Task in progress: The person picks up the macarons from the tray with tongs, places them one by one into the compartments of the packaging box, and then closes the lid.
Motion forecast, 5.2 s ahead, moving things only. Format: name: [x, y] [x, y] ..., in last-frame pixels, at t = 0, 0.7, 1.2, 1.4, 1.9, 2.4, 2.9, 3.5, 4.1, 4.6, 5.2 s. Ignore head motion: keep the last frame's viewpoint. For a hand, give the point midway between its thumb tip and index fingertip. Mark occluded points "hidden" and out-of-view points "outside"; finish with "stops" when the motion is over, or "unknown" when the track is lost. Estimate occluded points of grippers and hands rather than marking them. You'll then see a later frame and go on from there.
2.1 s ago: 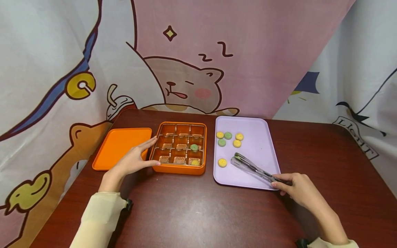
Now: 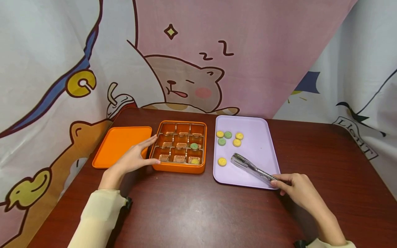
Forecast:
metal tongs: [257, 170] [258, 169] [258, 167] [257, 167] [249, 158] [233, 144] [219, 138] [215, 135] [213, 136] [218, 139] [238, 149]
green macaron: [237, 159] [237, 158] [237, 155] [237, 154] [229, 146] [214, 132] [203, 128] [199, 126] [196, 135] stops
right hand: [276, 181] [276, 180] [276, 178] [276, 177] [267, 169] [250, 153] [233, 146] [230, 143] [226, 141] [233, 145] [253, 159]

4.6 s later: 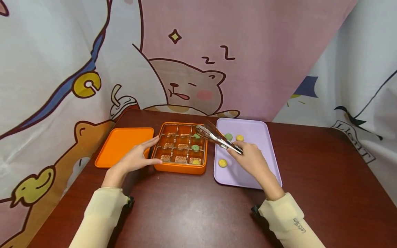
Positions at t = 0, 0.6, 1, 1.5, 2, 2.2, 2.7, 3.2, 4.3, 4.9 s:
metal tongs: [220, 140] [239, 150] [247, 157] [257, 163] [262, 166] [262, 167] [260, 172] [253, 177] [248, 171] [249, 168]
yellow macaron: [223, 163] [223, 163] [223, 163] [223, 163] [223, 163] [223, 163] [223, 163] [223, 163] [225, 160] [228, 157]
right hand: [234, 146] [253, 160] [262, 167] [272, 174] [278, 178] [278, 179] [275, 183] [268, 185] [263, 178] [266, 177]

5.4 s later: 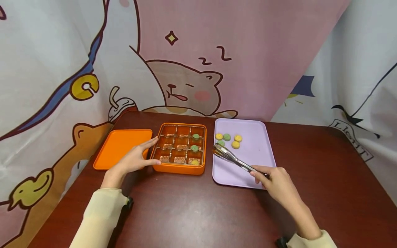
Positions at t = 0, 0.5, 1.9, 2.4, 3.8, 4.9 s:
metal tongs: [238, 162] [224, 158] [201, 158] [200, 157] [241, 146] [255, 158]
yellow macaron: [217, 150] [204, 147] [183, 150] [180, 161] stops
right hand: [254, 171] [241, 167] [217, 165] [217, 165] [254, 158] [271, 166]

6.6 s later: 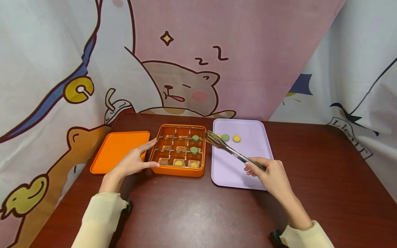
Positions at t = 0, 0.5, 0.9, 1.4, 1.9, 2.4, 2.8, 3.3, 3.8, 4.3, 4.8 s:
metal tongs: [233, 152] [217, 152] [210, 152] [206, 152] [203, 153] [203, 153] [210, 153] [236, 146] [251, 146] [254, 148] [255, 150]
yellow macaron: [212, 137] [194, 138] [187, 140] [184, 141] [183, 143] [181, 149] stops
right hand: [250, 164] [234, 163] [227, 164] [222, 163] [220, 163] [220, 165] [227, 164] [251, 158] [267, 157] [271, 158] [269, 160]

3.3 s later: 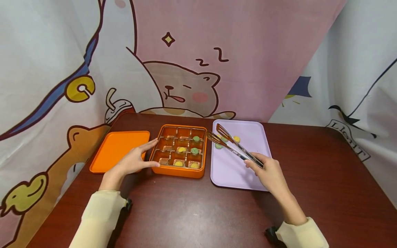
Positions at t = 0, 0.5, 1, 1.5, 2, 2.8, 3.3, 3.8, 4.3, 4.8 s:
metal tongs: [235, 147] [251, 146] [254, 148] [254, 151] [254, 152] [254, 152] [253, 152] [251, 151] [248, 150] [245, 146]
yellow macaron: [236, 139] [236, 139] [236, 139] [236, 139] [236, 139] [235, 138] [234, 137] [232, 136] [228, 135] [224, 131]
right hand: [251, 159] [266, 158] [270, 159] [268, 161] [268, 162] [267, 162] [267, 162] [265, 161] [263, 160] [259, 157]

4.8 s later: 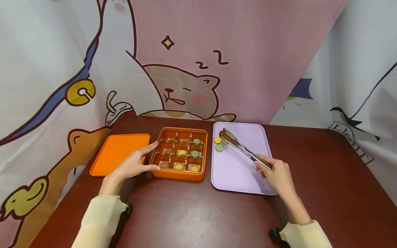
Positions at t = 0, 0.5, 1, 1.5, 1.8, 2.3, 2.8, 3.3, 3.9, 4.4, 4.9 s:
metal tongs: [245, 149] [223, 141] [205, 142] [204, 143] [204, 143] [217, 143] [241, 145] [248, 150] stops
yellow macaron: [224, 134] [204, 128] [187, 131] [184, 141] stops
green macaron: [225, 142] [225, 142] [225, 142] [225, 142] [225, 142] [225, 142] [225, 142] [225, 142] [228, 141] [234, 138] [230, 137]
right hand: [259, 159] [238, 152] [220, 152] [219, 152] [219, 152] [232, 152] [256, 154] [264, 158] [264, 164] [269, 165] [267, 164]

